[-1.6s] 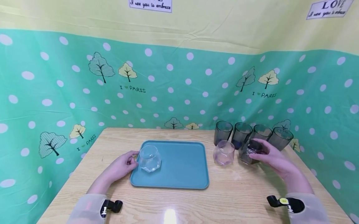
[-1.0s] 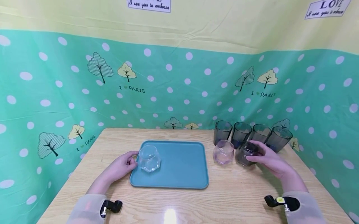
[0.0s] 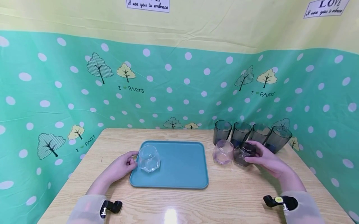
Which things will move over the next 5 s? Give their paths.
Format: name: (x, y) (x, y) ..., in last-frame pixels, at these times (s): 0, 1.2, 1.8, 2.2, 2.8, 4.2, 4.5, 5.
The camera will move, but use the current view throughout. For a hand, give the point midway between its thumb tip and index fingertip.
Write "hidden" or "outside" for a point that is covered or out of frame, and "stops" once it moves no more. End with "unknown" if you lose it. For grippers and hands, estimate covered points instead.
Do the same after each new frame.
right hand: (246, 152) (249, 149) (251, 139) (231, 135) (189, 137) (147, 153) (146, 155) (146, 156)

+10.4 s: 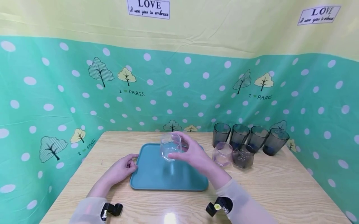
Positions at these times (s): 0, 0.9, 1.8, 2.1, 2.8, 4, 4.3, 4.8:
clear faceted glass: (171, 147) (210, 142) (250, 137) (262, 138) (276, 147) (267, 157) stops
right hand: (168, 144) (209, 140) (251, 134) (264, 134) (280, 144) (270, 154) stops

